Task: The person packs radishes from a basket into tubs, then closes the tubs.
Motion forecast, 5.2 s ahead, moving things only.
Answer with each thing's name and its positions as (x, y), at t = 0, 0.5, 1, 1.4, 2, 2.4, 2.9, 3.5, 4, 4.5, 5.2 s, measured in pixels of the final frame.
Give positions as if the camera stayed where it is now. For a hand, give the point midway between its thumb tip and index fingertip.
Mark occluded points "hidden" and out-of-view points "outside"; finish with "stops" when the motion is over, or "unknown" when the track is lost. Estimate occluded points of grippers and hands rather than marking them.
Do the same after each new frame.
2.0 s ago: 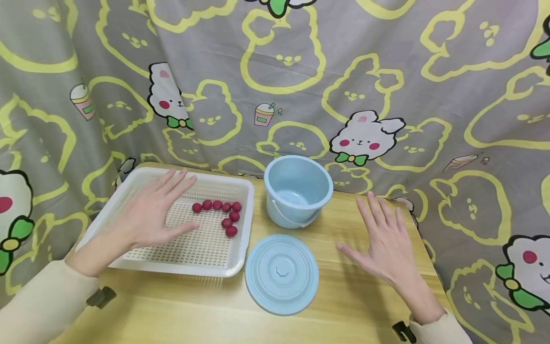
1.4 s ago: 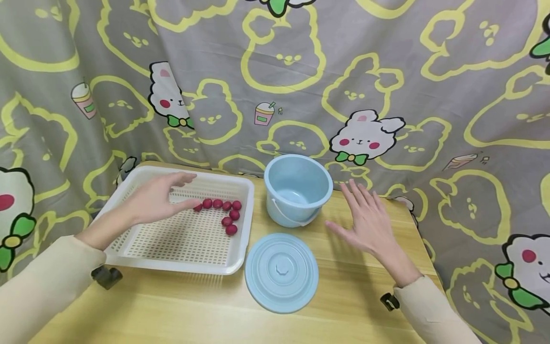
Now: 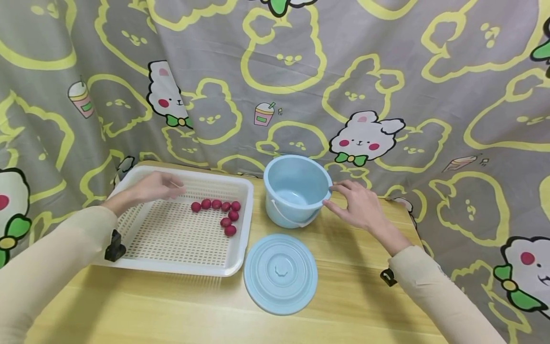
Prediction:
small red radish: (196, 206) (196, 206) (196, 206) (195, 208) (195, 208) (195, 206) (190, 193) (195, 178) (213, 173) (239, 172) (265, 170)
left hand: (182, 188) (187, 192) (192, 200) (194, 205) (197, 210) (195, 207) (189, 194) (194, 177) (212, 172) (238, 170) (265, 167)

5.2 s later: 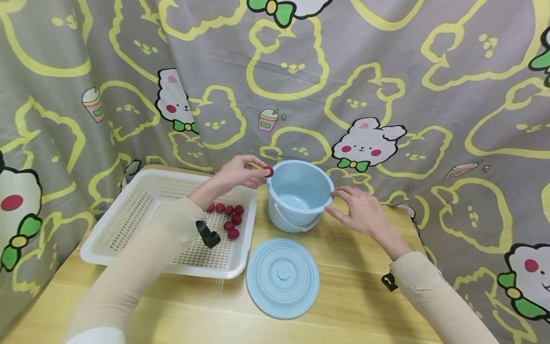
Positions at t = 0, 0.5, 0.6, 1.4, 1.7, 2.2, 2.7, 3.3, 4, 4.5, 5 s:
small red radish: (269, 172) (287, 172) (290, 172) (299, 182) (293, 195) stops
left hand: (268, 171) (285, 172) (288, 172) (295, 177) (295, 176) (295, 177) (284, 176) (262, 172) (233, 177) (216, 184) (208, 192)

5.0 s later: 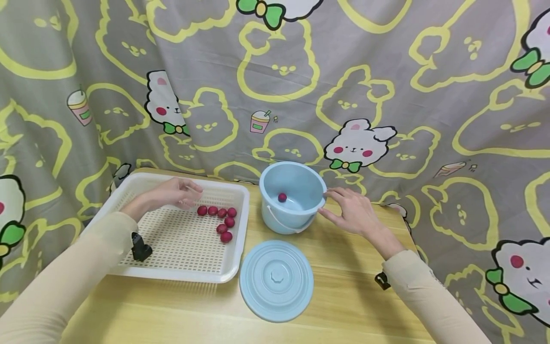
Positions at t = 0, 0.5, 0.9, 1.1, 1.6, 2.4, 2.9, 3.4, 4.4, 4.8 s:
small red radish: (202, 210) (202, 210) (202, 210) (202, 210) (203, 210) (203, 212) (202, 215) (201, 213) (201, 199) (208, 195)
left hand: (200, 195) (196, 199) (197, 204) (197, 205) (200, 210) (201, 213) (202, 218) (200, 216) (199, 199) (207, 195)

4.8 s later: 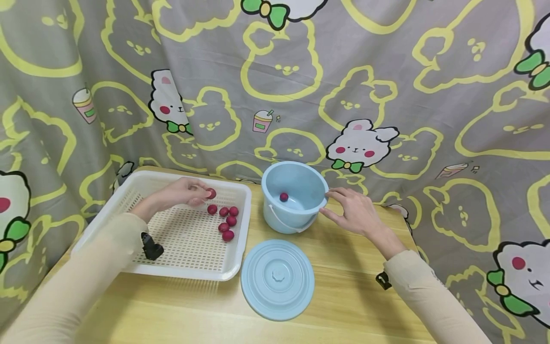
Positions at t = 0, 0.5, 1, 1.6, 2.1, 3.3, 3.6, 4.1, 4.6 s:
small red radish: (211, 194) (219, 186) (237, 182) (256, 178) (271, 175) (289, 179) (293, 183) (296, 189) (302, 209)
left hand: (209, 194) (217, 186) (235, 181) (255, 176) (271, 175) (290, 179) (295, 184) (298, 189) (296, 185)

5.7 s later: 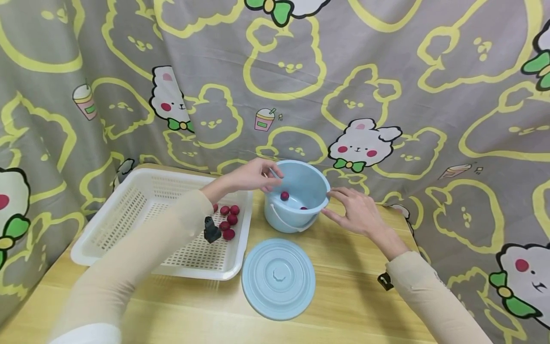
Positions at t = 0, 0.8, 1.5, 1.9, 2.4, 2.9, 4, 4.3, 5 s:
left hand: (281, 181) (253, 181) (222, 187) (214, 193) (208, 199) (207, 203) (213, 211) (214, 212) (215, 217)

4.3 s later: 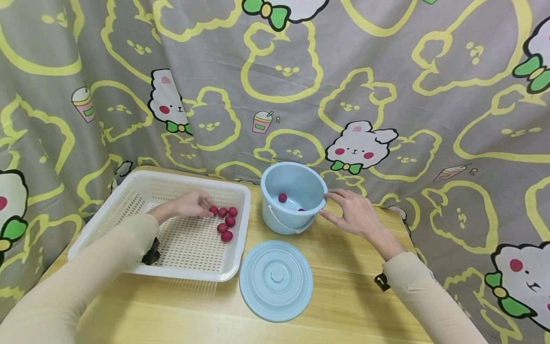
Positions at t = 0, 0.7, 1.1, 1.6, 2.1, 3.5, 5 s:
small red radish: (213, 210) (214, 215) (212, 210) (212, 204) (216, 201) (232, 188) (278, 172)
left hand: (212, 213) (213, 219) (212, 214) (212, 208) (216, 204) (233, 190) (280, 173)

